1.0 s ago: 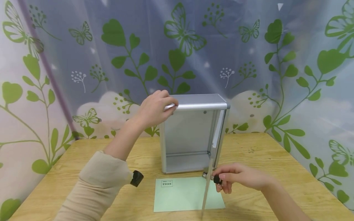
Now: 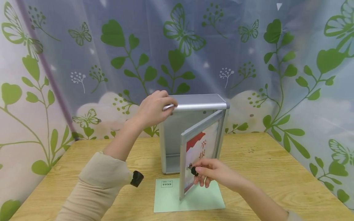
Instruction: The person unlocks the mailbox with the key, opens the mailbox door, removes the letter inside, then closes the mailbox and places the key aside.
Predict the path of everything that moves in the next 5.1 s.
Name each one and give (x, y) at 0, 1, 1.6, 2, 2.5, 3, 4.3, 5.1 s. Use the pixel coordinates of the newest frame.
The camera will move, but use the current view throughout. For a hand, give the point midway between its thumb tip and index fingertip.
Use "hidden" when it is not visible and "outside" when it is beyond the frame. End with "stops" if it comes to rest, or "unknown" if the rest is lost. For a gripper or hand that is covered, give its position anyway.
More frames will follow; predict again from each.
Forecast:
mailbox door with red characters: (201, 152) (194, 145) stops
black-headed keys on a ring: (194, 171) (177, 155) (175, 150) stops
right hand: (192, 167) (177, 153) (175, 148) (175, 148) (174, 148) (173, 149) stops

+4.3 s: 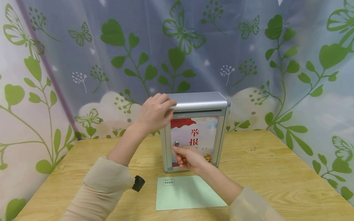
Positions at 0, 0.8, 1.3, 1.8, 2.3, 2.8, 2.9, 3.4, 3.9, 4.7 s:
black-headed keys on a ring: (176, 148) (176, 147) (176, 148) (176, 148) (175, 149) (176, 149) (176, 150) (176, 155) (182, 169) (219, 181)
right hand: (175, 149) (173, 148) (173, 146) (174, 145) (174, 146) (175, 148) (175, 148) (174, 153) (181, 166) (216, 176)

